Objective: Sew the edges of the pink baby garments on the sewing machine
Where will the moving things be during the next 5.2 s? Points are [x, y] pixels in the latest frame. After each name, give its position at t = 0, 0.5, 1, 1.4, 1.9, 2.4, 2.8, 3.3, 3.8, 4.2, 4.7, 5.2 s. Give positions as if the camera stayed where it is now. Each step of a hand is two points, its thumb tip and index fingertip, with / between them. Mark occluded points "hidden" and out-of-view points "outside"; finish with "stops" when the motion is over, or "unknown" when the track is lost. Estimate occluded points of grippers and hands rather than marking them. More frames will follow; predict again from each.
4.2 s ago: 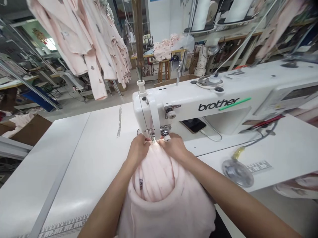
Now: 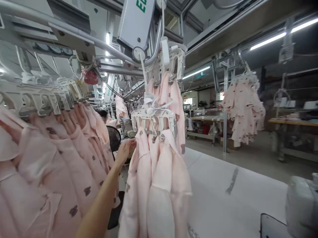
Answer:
pink fleece baby top with bear print: [137, 188] [130, 186] [137, 174] [242, 235] outside outside outside outside outside outside outside outside
left hand: [129, 137]/[132, 140] [135, 143]/[133, 149] [173, 89]/[165, 96] [260, 134]/[236, 125] outside outside outside outside outside outside outside outside

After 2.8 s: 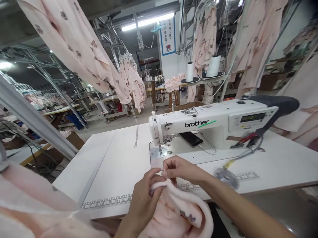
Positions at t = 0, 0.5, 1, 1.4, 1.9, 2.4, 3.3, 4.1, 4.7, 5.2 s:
pink fleece baby top with bear print: [179, 213] [173, 208] [175, 212] [176, 209] [171, 208] [167, 199] [172, 202] [172, 199] [171, 208] [170, 208]
left hand: [158, 184]/[158, 170] [154, 177]/[148, 164] [156, 180]/[150, 162] [154, 179]/[150, 163] [155, 173]/[150, 163] [159, 159]/[159, 160] [159, 151]/[160, 153] [158, 150]/[159, 150] [157, 150]/[159, 149] [157, 148]/[159, 146]
right hand: [162, 177]/[167, 177] [163, 168]/[161, 174] [164, 174]/[163, 176] [161, 178]/[162, 180] [165, 177]/[162, 182] [163, 158]/[168, 162] [167, 150]/[168, 151] [168, 150]/[168, 150] [168, 148]/[168, 149] [167, 146]/[168, 148]

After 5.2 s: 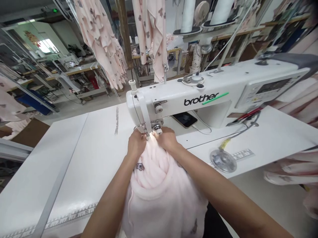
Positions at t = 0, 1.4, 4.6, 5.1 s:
pink fleece baby top with bear print: [161, 192] [161, 182] hidden hidden
left hand: [143, 135]/[145, 132] [144, 137]/[145, 139] unknown

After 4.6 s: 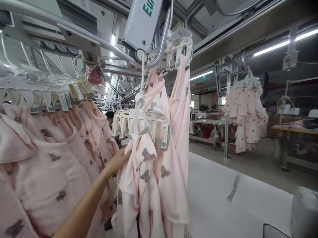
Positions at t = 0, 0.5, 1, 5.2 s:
pink fleece baby top with bear print: [130, 188] [168, 214] hidden outside

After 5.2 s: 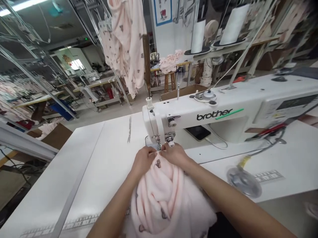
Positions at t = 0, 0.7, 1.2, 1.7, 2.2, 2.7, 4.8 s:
pink fleece baby top with bear print: [168, 198] [170, 189] [169, 185] [168, 191] [169, 192] [171, 193] hidden
left hand: [155, 153]/[157, 154] [156, 149]/[158, 150] [155, 148]/[157, 148] [153, 146]/[157, 146] [155, 145]/[157, 142] [154, 145]/[156, 144] unknown
right hand: [162, 151]/[163, 152] [167, 147]/[168, 150] [168, 147]/[168, 149] [167, 144]/[168, 148] [166, 143]/[167, 145] [167, 142]/[167, 143] unknown

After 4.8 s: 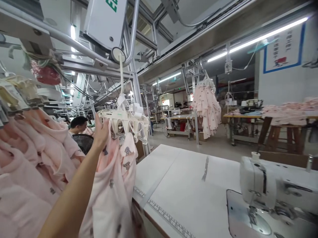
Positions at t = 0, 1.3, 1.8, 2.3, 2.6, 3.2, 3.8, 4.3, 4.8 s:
pink fleece baby top with bear print: hidden [116, 205] [126, 197] [143, 184] [191, 214] outside outside outside outside

